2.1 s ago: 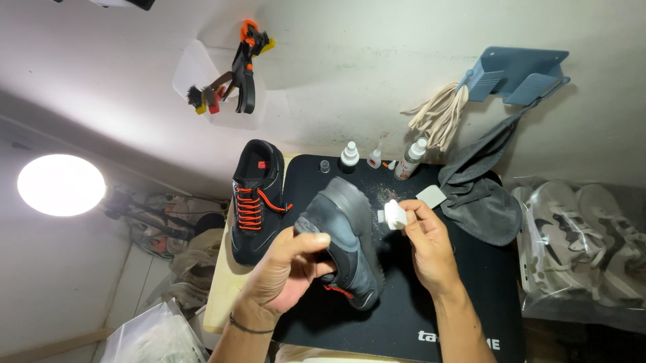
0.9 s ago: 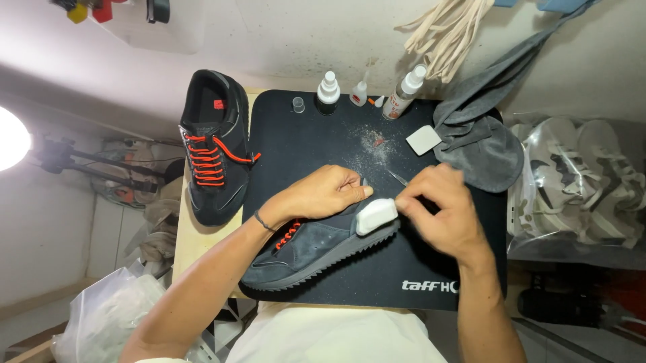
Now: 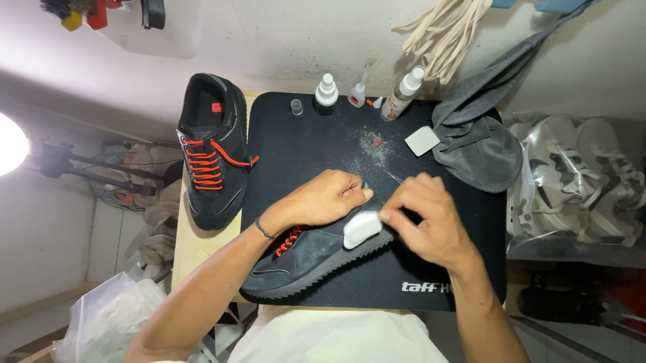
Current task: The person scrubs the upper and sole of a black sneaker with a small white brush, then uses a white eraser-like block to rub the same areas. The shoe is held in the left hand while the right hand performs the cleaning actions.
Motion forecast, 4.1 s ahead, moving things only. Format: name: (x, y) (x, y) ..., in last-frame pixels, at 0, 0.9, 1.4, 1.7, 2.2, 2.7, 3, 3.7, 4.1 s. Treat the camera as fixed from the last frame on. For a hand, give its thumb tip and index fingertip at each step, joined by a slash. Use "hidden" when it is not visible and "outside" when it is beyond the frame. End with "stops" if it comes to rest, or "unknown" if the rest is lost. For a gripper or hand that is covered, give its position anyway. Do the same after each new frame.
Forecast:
small white brush: (362, 228) (366, 235) (392, 199) (374, 228) (396, 210) (407, 195) (378, 216) (363, 238) (359, 245)
right hand: (377, 214)/(384, 220) (385, 218)/(391, 224) (412, 185)/(415, 192) (387, 207)/(393, 212) (410, 192)/(414, 198) (430, 179)/(432, 187) (388, 196)/(393, 201) (382, 212)/(389, 219) (377, 224)/(382, 232)

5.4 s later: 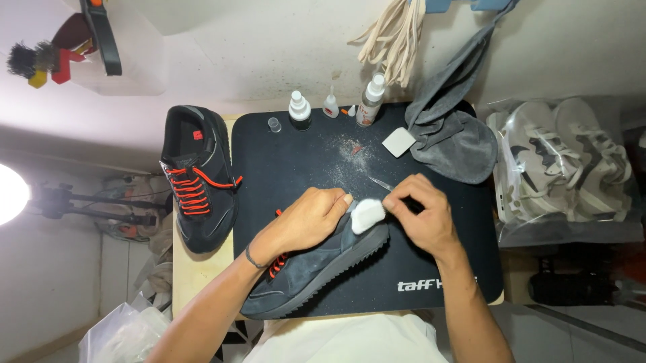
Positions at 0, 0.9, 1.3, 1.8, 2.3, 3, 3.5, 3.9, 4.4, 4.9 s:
small white brush: (367, 215) (363, 225) (353, 249) (378, 215) (379, 222) (383, 204) (399, 209) (393, 207) (392, 207) (392, 217)
left hand: (344, 196)/(333, 221) (345, 196)/(335, 223) (346, 198)/(335, 223) (345, 197)/(333, 223) (346, 198)/(334, 222) (348, 202)/(337, 228) (342, 200)/(330, 225) (348, 208)/(334, 232) (350, 215)/(333, 239) (356, 204)/(337, 226)
right hand: (384, 197)/(387, 205) (377, 204)/(385, 213) (367, 225)/(375, 235) (396, 199)/(399, 208) (393, 202)/(398, 212) (398, 183)/(403, 189) (415, 189)/(419, 194) (411, 189)/(417, 194) (409, 190)/(413, 198) (404, 195)/(408, 206)

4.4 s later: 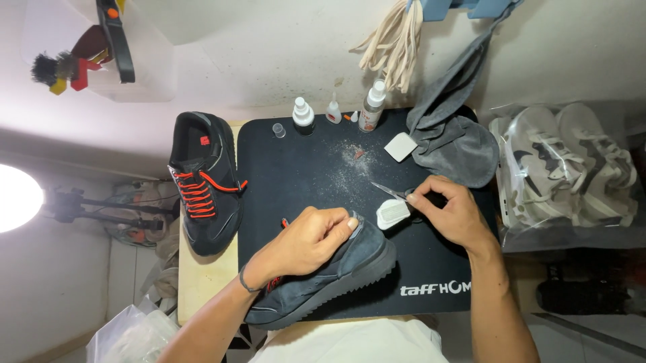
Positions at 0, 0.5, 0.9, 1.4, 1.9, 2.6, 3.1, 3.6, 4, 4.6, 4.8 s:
black sneaker with orange laces: (321, 280) (317, 265) (320, 259) (320, 259) (319, 262) (319, 259) (319, 262) stops
small white brush: (393, 213) (393, 223) (368, 249) (389, 218) (394, 221) (380, 214) (394, 207) (397, 217) (398, 219) (385, 212) (350, 255)
left hand: (351, 220)/(334, 244) (357, 210)/(338, 232) (367, 209)/(348, 229) (365, 207)/(348, 229) (362, 207)/(347, 230) stops
right hand: (410, 196)/(414, 204) (405, 201)/(409, 212) (377, 225)/(389, 232) (405, 200)/(412, 211) (411, 201)/(419, 213) (398, 197)/(405, 207) (415, 195)/(423, 206) (417, 204)/(422, 215) (417, 206)/(424, 217) (407, 197)/(412, 209) (364, 230)/(374, 241)

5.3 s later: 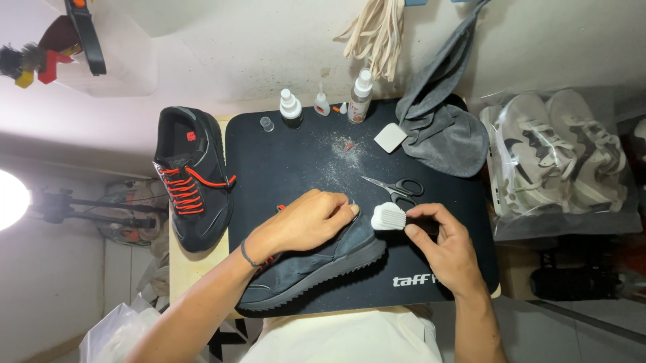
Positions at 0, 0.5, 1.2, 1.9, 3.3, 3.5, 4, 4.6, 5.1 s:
black sneaker with orange laces: (313, 266) (310, 255) (296, 250) (293, 252) (301, 254) (303, 254) stops
small white brush: (389, 217) (375, 225) (347, 235) (347, 234) (376, 218) (378, 215) (389, 207) (355, 240) (351, 249)
left hand: (349, 207)/(335, 228) (344, 211)/(328, 235) (328, 209)/(312, 241) (328, 212)/(314, 241) (335, 238)/(324, 216) (342, 280)/(324, 213) (337, 273)/(320, 216) (335, 274)/(323, 213) (336, 278)/(325, 219)
right hand: (407, 224)/(410, 214) (395, 226)/(396, 217) (357, 213)/(364, 219) (354, 209)/(364, 215) (395, 205)/(399, 209) (397, 205)/(398, 209) (408, 196)/(413, 202) (375, 223)/(382, 228) (368, 232)/(377, 239)

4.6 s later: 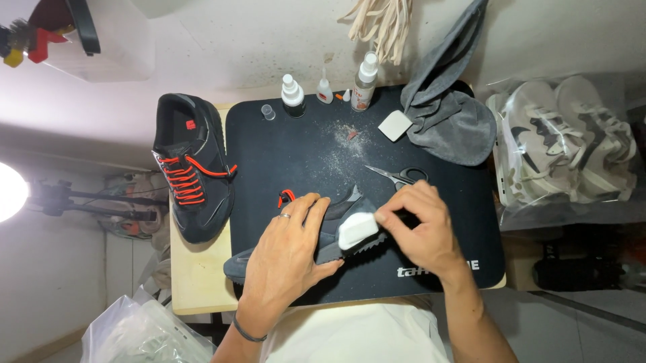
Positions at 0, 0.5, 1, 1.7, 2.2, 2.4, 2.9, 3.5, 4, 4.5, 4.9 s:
small white brush: (357, 230) (353, 239) (374, 204) (363, 209) (386, 200) (383, 206) (385, 195) (384, 187) (370, 210) (375, 215) (384, 216)
right hand: (377, 213)/(383, 218) (369, 222)/(378, 228) (395, 193)/(399, 202) (383, 196)/(387, 203) (407, 189)/(409, 195) (401, 192)/(404, 198) (401, 176)/(402, 187) (401, 171)/(404, 177) (386, 186)/(390, 196) (389, 193)/(390, 203) (399, 193)/(402, 202)

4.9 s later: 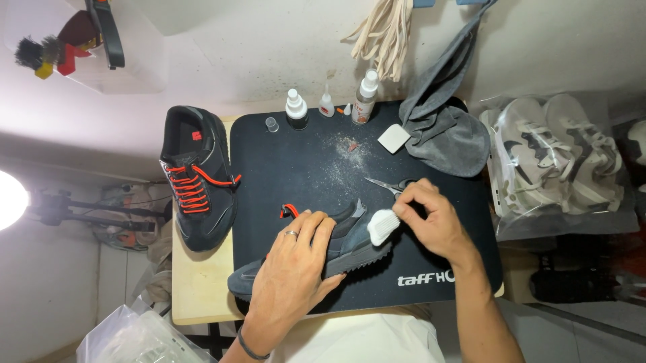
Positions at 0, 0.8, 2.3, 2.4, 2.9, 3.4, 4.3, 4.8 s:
small white brush: (384, 226) (389, 202) (357, 241) (348, 250) (383, 198) (365, 236) (370, 221) (382, 204)
right hand: (398, 204)/(401, 212) (407, 188)/(409, 192) (379, 225)/(385, 234) (368, 233)/(372, 239) (406, 195)/(409, 202) (381, 219)/(385, 226) (385, 205)/(391, 213) (398, 189)/(400, 195)

